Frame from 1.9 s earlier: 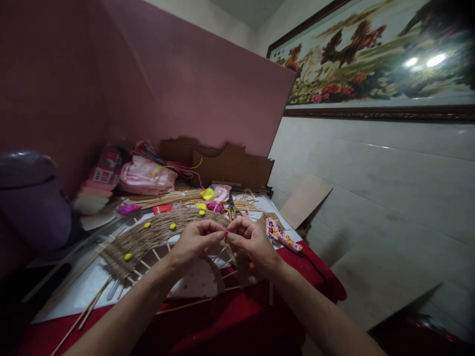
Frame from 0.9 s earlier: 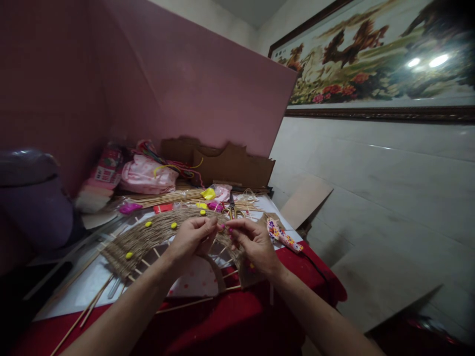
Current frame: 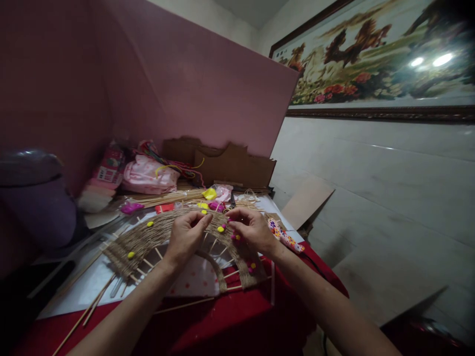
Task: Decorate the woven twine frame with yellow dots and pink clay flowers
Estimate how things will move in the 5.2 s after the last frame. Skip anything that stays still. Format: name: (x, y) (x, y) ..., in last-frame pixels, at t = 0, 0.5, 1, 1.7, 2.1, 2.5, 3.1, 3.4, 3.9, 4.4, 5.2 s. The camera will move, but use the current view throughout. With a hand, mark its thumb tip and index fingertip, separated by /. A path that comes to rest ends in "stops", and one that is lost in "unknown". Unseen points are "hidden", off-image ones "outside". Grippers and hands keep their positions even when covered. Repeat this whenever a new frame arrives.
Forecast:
pink clay petal: (228, 219) (226, 230) stops
left hand: (213, 215)/(208, 227) (213, 219)/(211, 228) (213, 221)/(213, 227) (212, 222)/(211, 227) (211, 225)/(212, 229) stops
right hand: (230, 222)/(225, 218) (228, 233)/(228, 233) (225, 234)/(226, 234) (225, 231)/(229, 235) (229, 230)/(229, 233) (230, 236)/(226, 236) (228, 238)/(223, 238) (229, 239)/(223, 239) (230, 238)/(225, 231) (231, 240)/(225, 232) (229, 240)/(224, 236)

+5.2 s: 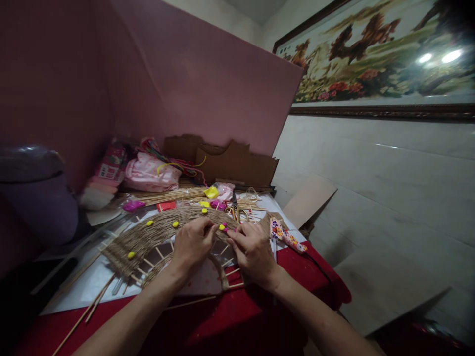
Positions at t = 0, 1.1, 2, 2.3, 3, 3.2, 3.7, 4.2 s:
small lump of pink clay: hidden hidden (226, 227) (226, 229) (230, 229) (229, 236) (250, 207) hidden
left hand: (216, 225)/(215, 232) (228, 230)/(228, 227) (232, 236)/(225, 235) (232, 239)/(225, 231) (231, 229)/(229, 232) (232, 230)/(228, 236) (224, 226)/(223, 219) (219, 217)/(222, 223)
right hand: (231, 239)/(226, 235) (230, 235)/(225, 233) (232, 239)/(228, 242) (230, 241)/(225, 242) (231, 232)/(231, 231) (231, 234)/(229, 234) (249, 208)/(248, 204) (242, 206)/(240, 206)

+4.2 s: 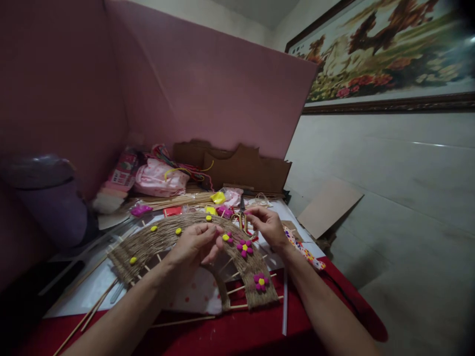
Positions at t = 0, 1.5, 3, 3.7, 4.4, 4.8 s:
pink clay petal: hidden (220, 223) (228, 234) stops
left hand: (220, 226)/(223, 232) (225, 233)/(220, 226) (225, 230)/(225, 233) (228, 230)/(228, 232) (220, 228)/(229, 228) (222, 238)/(229, 234)
right hand: (247, 214)/(245, 214) (250, 214)/(244, 217) (239, 229)/(243, 237) (238, 231)/(240, 237) (237, 230)/(239, 236) (239, 228)/(245, 236)

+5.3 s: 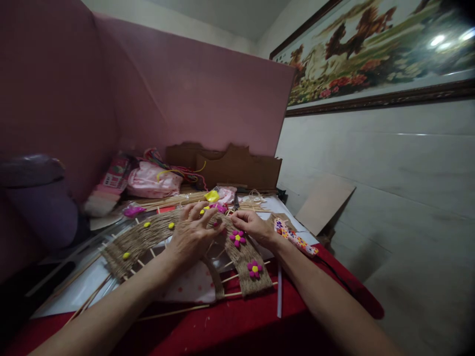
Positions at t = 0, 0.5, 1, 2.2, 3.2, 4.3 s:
left hand: (218, 232)/(226, 228) (217, 233)/(228, 230) (218, 234)/(227, 232) (208, 225)/(217, 223) (213, 231)/(225, 223) (228, 228)/(226, 233)
right hand: (230, 219)/(235, 227) (230, 218)/(235, 226) (230, 218)/(234, 226) (231, 219)/(234, 227) (231, 217)/(232, 224) (228, 233)/(225, 229)

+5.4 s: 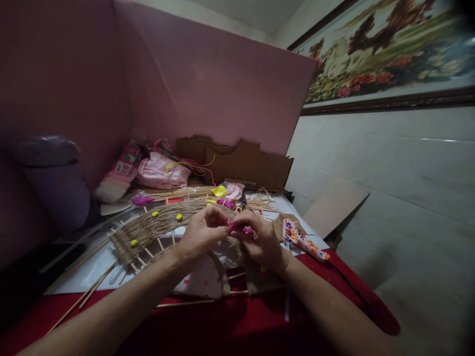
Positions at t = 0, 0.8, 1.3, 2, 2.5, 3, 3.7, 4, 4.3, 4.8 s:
small lump of pink clay: (232, 228) (247, 207) (248, 210) hidden hidden hidden hidden hidden (257, 208) (256, 203)
left hand: (234, 229)/(226, 223) (225, 210)/(224, 216) (225, 215)/(222, 210) (222, 208)/(223, 215) (226, 215)/(217, 215) (223, 214)/(221, 214) (226, 219)/(222, 212) (226, 214)/(223, 212) (224, 208)/(220, 218) (227, 215)/(221, 218)
right hand: (235, 233)/(231, 228) (251, 206)/(250, 205) (251, 208)/(249, 209) (250, 209)/(252, 211) (249, 208)/(252, 210) (250, 208)/(252, 210) (249, 208)/(250, 207) (251, 206)/(251, 205) (261, 199)/(253, 209) (255, 201)/(252, 203)

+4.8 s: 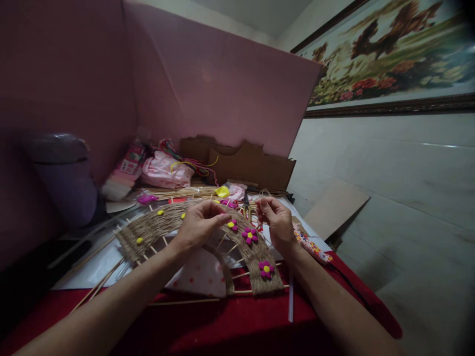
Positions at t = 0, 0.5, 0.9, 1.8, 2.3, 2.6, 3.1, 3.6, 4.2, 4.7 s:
left hand: (233, 215)/(227, 217) (227, 222)/(229, 222) (224, 221)/(228, 219) (227, 225)/(225, 226) (218, 219)/(226, 223) (230, 231)/(233, 227) (217, 247)/(229, 223) (222, 233)/(226, 227) (215, 235)/(221, 227) (218, 233)/(224, 224)
right hand: (260, 201)/(257, 204) (248, 208)/(247, 216) stops

